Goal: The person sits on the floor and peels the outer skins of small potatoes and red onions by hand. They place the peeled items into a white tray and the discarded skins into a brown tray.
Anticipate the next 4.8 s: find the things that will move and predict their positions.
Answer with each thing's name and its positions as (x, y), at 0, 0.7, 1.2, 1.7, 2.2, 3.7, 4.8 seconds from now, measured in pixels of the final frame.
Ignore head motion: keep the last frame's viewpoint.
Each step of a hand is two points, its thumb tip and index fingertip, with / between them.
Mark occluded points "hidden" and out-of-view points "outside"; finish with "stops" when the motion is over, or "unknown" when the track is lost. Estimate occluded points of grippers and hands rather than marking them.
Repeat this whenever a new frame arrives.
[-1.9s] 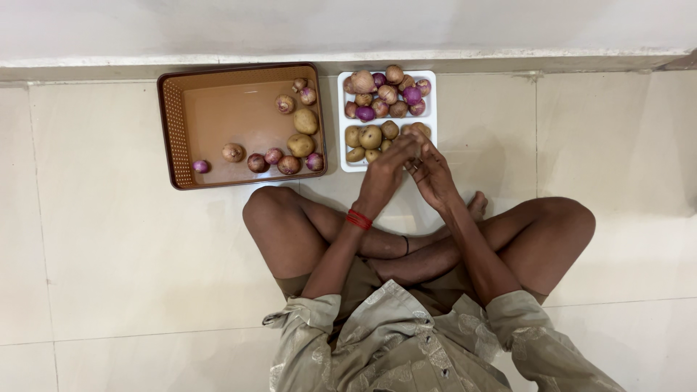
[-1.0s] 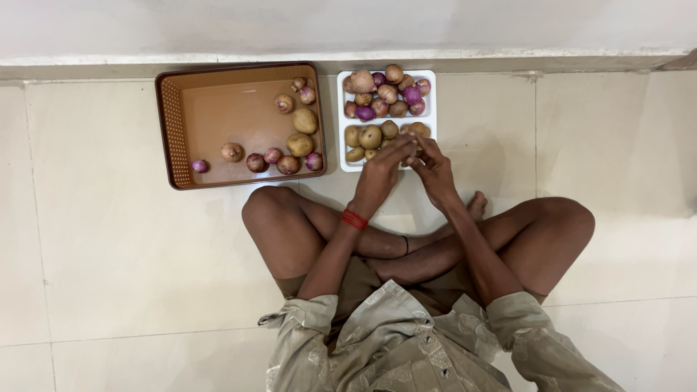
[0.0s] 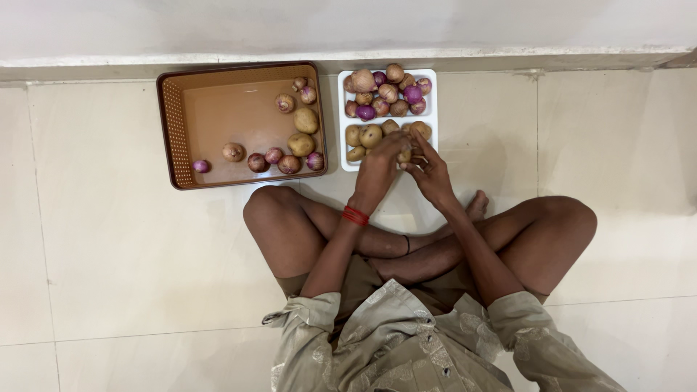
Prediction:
left hand: (396, 154)/(407, 140) (395, 152)/(408, 139) (393, 149)/(404, 130) (389, 148)/(398, 131) (391, 143)/(398, 131) (402, 167)/(419, 152) (396, 147)/(404, 137)
right hand: (403, 166)/(414, 129) (423, 150)/(412, 134) (420, 153)/(410, 134) (407, 161)/(403, 140) (405, 165)/(406, 141) (427, 151)/(419, 133) (415, 161)/(411, 138)

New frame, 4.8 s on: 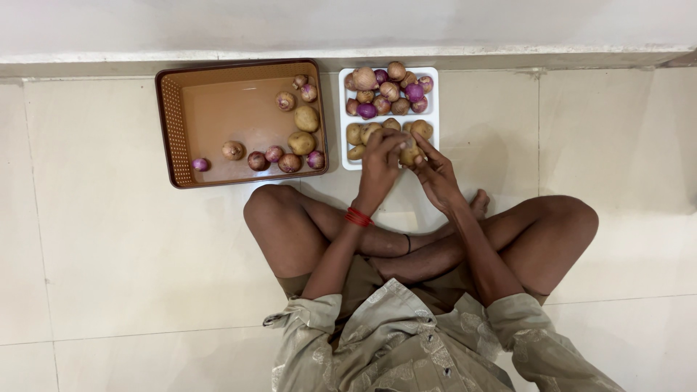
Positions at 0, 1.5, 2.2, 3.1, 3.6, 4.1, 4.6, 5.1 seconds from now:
left hand: (399, 144)/(407, 134) (404, 167)/(422, 152) (396, 141)/(406, 131) (400, 167)/(413, 146) (392, 141)/(401, 130) (405, 161)/(418, 152) (398, 152)/(410, 141) (394, 150)/(406, 137)
right hand: (417, 158)/(414, 134) (435, 146)/(423, 130) (417, 153)/(414, 135) (410, 160)/(430, 123) (410, 160)/(430, 123) (435, 145)/(417, 137) (431, 148)/(417, 133) (426, 149)/(412, 137)

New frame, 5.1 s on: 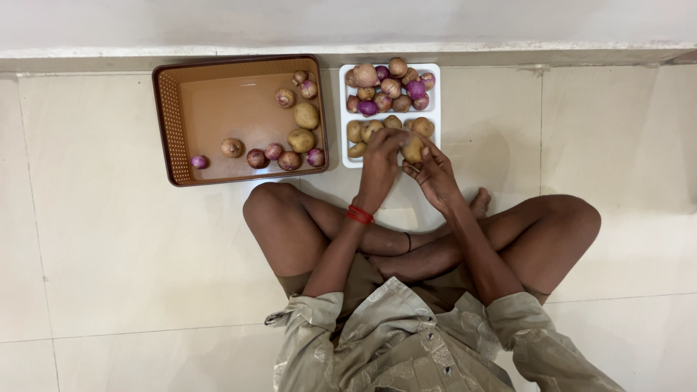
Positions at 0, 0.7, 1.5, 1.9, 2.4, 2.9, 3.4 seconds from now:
left hand: (394, 148)/(407, 136) (403, 160)/(418, 142) (396, 146)/(411, 132) (393, 137)/(404, 124) (393, 137)/(403, 122) (396, 141)/(406, 128) (391, 145)/(406, 127)
right hand: (427, 148)/(413, 135) (418, 152)/(418, 129) (409, 158)/(419, 126) (409, 157)/(418, 124) (424, 135)/(414, 120) (427, 137)/(413, 124) (426, 142)/(414, 126)

